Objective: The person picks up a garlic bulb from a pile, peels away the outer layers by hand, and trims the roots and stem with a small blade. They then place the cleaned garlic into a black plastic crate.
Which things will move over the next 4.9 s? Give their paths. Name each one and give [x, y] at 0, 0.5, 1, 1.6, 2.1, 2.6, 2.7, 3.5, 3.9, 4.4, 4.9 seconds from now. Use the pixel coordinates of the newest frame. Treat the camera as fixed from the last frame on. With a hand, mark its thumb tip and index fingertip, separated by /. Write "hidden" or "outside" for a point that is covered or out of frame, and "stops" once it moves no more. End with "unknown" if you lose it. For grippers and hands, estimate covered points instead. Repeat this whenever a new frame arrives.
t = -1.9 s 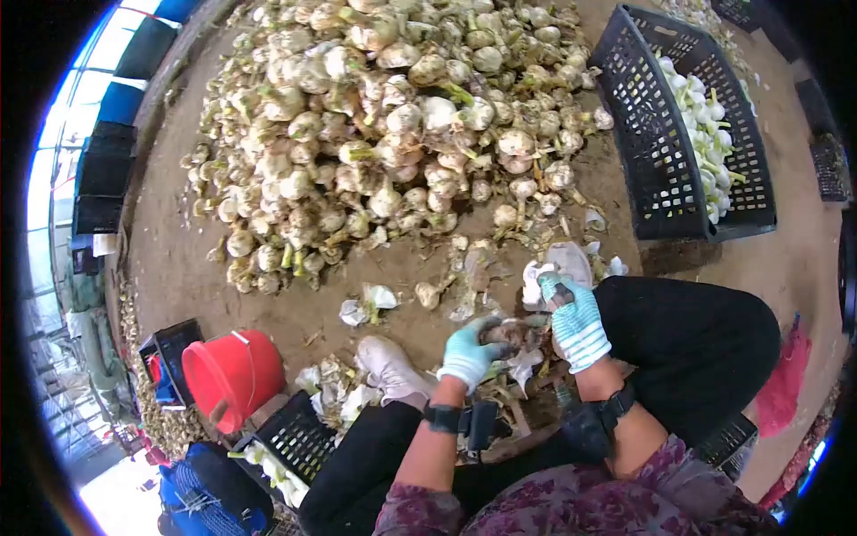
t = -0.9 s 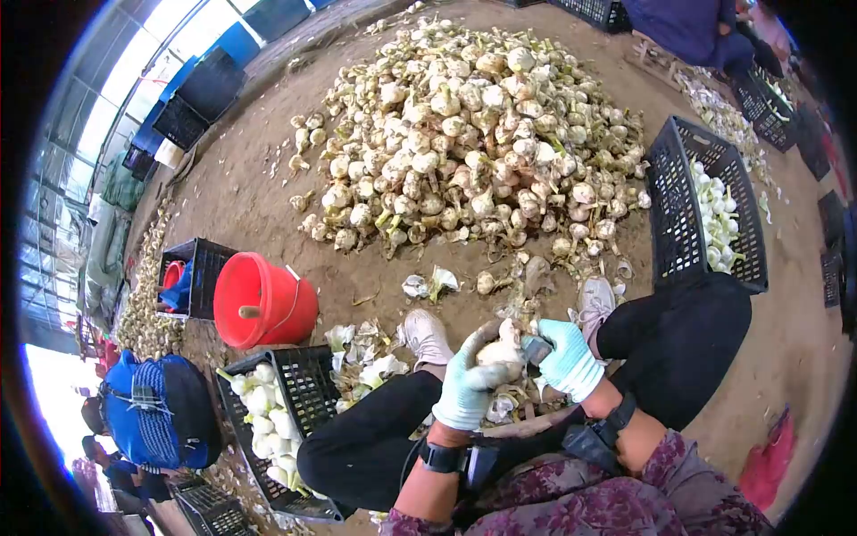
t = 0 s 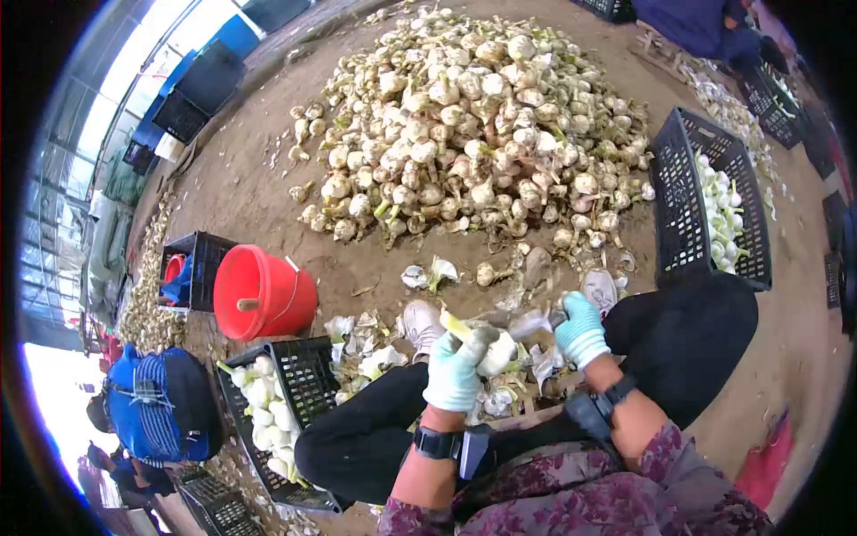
garlic bulb: [494, 352] [487, 363] [475, 355] [308, 363] hidden hidden hidden hidden hidden hidden hidden
garlic bulb: [486, 273] [486, 273] [486, 273] [486, 273] [486, 273] [511, 278] [527, 295] [536, 341] [533, 329] [522, 334] [502, 348]
small metal blade: [557, 319] [524, 349] [519, 361] [514, 358] [540, 322] [557, 296] [554, 297] [564, 334] [561, 326] [558, 348] [560, 341]
left hand: [484, 331]/[489, 321] [468, 327]/[495, 310] [467, 330]/[463, 321] [283, 380]/[294, 352] [457, 266]/[451, 255] [521, 284]/[509, 266] [535, 299]/[525, 278] [539, 334]/[541, 313] [550, 339]/[509, 296] [492, 316]/[521, 311] [506, 328]/[506, 318]
right hand: [557, 317]/[558, 311] [505, 348]/[509, 346] [499, 355]/[507, 340] [511, 352]/[496, 337] [517, 354]/[504, 318] [545, 288]/[541, 288] [545, 286]/[542, 285] [555, 331]/[555, 321] [560, 321]/[560, 313] [554, 338]/[550, 328] [558, 335]/[551, 333]

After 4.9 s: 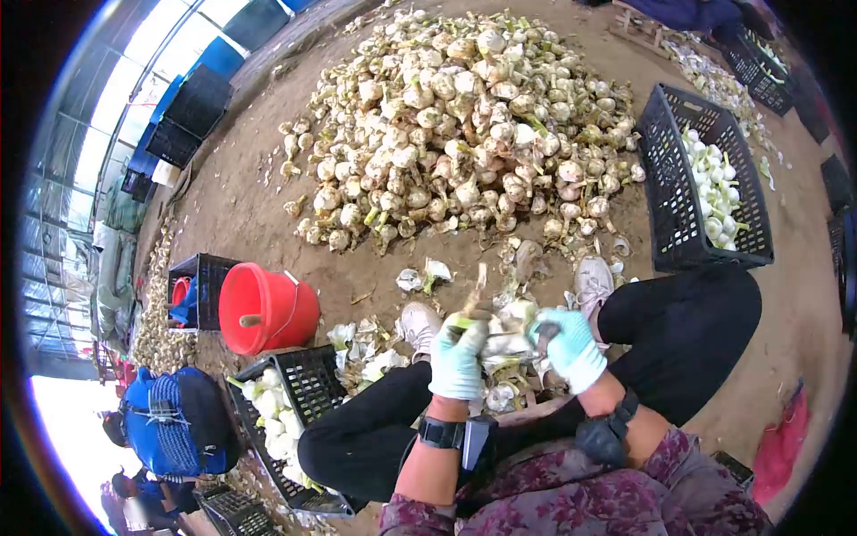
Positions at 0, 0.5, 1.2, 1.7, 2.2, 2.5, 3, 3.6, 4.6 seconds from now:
garlic bulb: [485, 346] [476, 352] [422, 368] hidden hidden hidden hidden hidden hidden
garlic bulb: [529, 257] [529, 257] [529, 257] [529, 257] [529, 257] [523, 276] [511, 315] [524, 320] [512, 318]
small metal blade: [545, 335] [522, 356] [487, 362] [497, 362] [544, 301] [556, 281] [547, 307] [541, 321] [568, 317]
left hand: [485, 326]/[486, 316] [426, 323]/[463, 303] [389, 347]/[409, 344] [303, 388]/[305, 380] [519, 253]/[507, 241] [539, 272]/[539, 252] [512, 324]/[505, 291] [537, 333]/[523, 291] [489, 291]/[513, 291]
right hand: [543, 329]/[536, 327] [504, 351]/[503, 303] [488, 357]/[489, 349] [493, 356]/[494, 358] [537, 293]/[529, 285] [551, 268]/[546, 264] [540, 295]/[538, 279] [531, 316]/[529, 307] [554, 312]/[551, 298]

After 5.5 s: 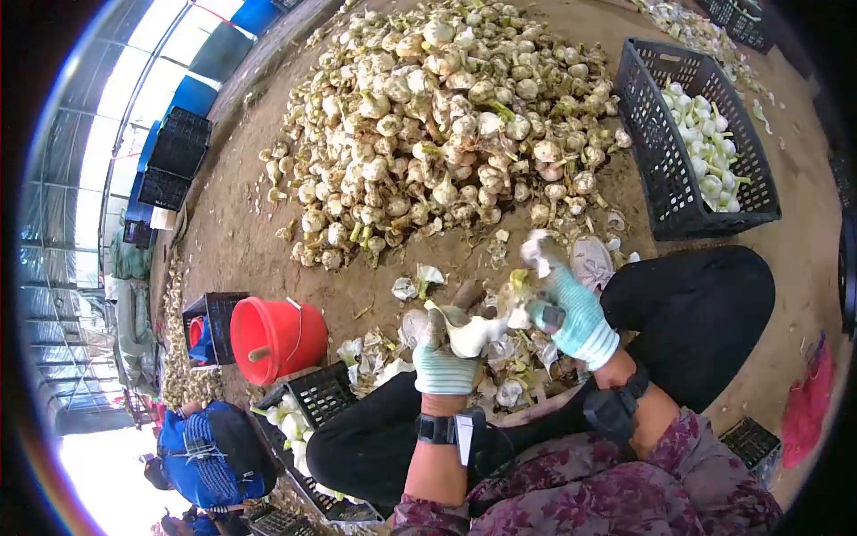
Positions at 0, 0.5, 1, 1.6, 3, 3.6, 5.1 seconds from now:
garlic bulb: [467, 338] [435, 317] [693, 141] hidden hidden hidden hidden
garlic bulb: hidden hidden hidden [496, 271] [471, 328] [448, 367] [424, 374]
small metal blade: [549, 318] hidden hidden [530, 273] [521, 336] [536, 308] [469, 379]
left hand: [430, 310]/[462, 305] [400, 283]/[426, 267] [460, 201]/[443, 195] [503, 276]/[485, 253] [444, 321]/[473, 310] [424, 368]/[443, 344] [378, 358]/[418, 330]
right hand: [525, 311]/[532, 274] [512, 345]/[507, 310] [653, 176]/[643, 161] [519, 259]/[516, 262] [502, 333]/[497, 321] [530, 305]/[542, 308] [443, 380]/[459, 345]

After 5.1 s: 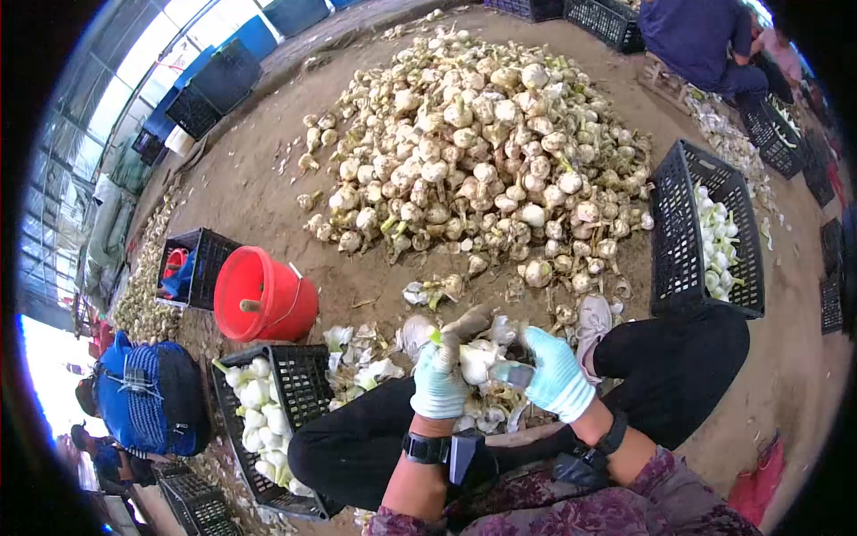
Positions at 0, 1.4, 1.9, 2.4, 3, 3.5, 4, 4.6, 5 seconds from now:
garlic bulb: hidden hidden hidden hidden [532, 355] [514, 332] [517, 349] [525, 355] [540, 346]
small metal blade: [517, 374] hidden hidden hidden [561, 352] [568, 340] [558, 349] [558, 360] [561, 356]
left hand: [448, 331]/[481, 319] [437, 273]/[427, 269] unknown

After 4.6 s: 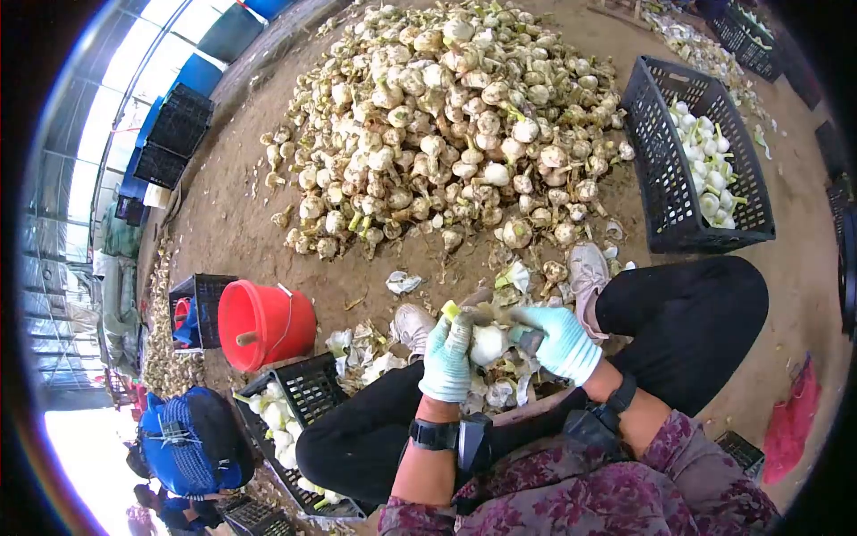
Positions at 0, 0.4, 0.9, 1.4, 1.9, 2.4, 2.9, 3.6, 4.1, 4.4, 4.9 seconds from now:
garlic bulb: [487, 343] [503, 330] [467, 321] [526, 272] hidden hidden hidden hidden hidden hidden hidden
garlic bulb: [453, 239] [453, 239] [453, 239] [453, 239] [457, 242] [513, 304] [509, 326] [511, 295] [501, 306] [517, 324] [506, 332]
small metal blade: [528, 342] [534, 334] [530, 348] [533, 300] [577, 236] [537, 294] [541, 318] [548, 306] [556, 309] [550, 301] [537, 327]
left hand: [464, 315]/[480, 304] [484, 306]/[498, 305] [422, 297]/[455, 281] [498, 250]/[515, 251] [460, 240]/[446, 242] [525, 311]/[508, 278] [524, 337]/[507, 299] [507, 287]/[505, 279] [486, 296]/[492, 284] [497, 319]/[501, 301] [488, 304]/[493, 299]
right hand: [513, 330]/[510, 311] [524, 325]/[521, 294] [517, 335]/[519, 289] [526, 291]/[536, 253] [569, 230]/[565, 227] [523, 286]/[531, 295] [528, 318]/[537, 320] [544, 298]/[534, 291] [541, 304]/[544, 308] [555, 295]/[559, 295] [529, 328]/[520, 321]

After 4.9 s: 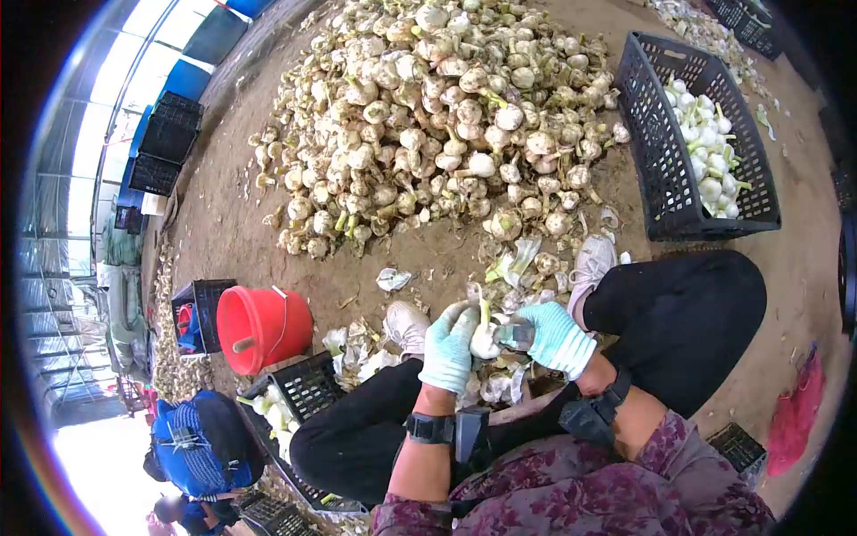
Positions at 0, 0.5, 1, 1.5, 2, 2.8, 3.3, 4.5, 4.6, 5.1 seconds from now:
garlic bulb: [485, 340] [495, 336] [504, 311] [510, 321] [512, 325] [514, 306] [510, 312] [510, 317] [511, 317] [520, 318]
small metal blade: [518, 335] [527, 337] [549, 310] [538, 326] [532, 337] [551, 304] [536, 326] stops
left hand: [466, 311]/[473, 304] [475, 302]/[484, 296] [487, 301]/[492, 291] [496, 308]/[498, 298] [511, 314]/[506, 299] [504, 302]/[504, 289] [503, 298]/[503, 287] [501, 301]/[503, 291] [501, 303]/[503, 293] [508, 304]/[512, 292]
right hand: [509, 336]/[500, 329] [518, 332]/[520, 330] [539, 302]/[538, 301] [531, 317]/[526, 299] [526, 328]/[532, 321] [540, 302]/[544, 298] [527, 314]/[522, 293] [526, 317]/[520, 300] [530, 318]/[520, 304] [533, 315]/[525, 301]

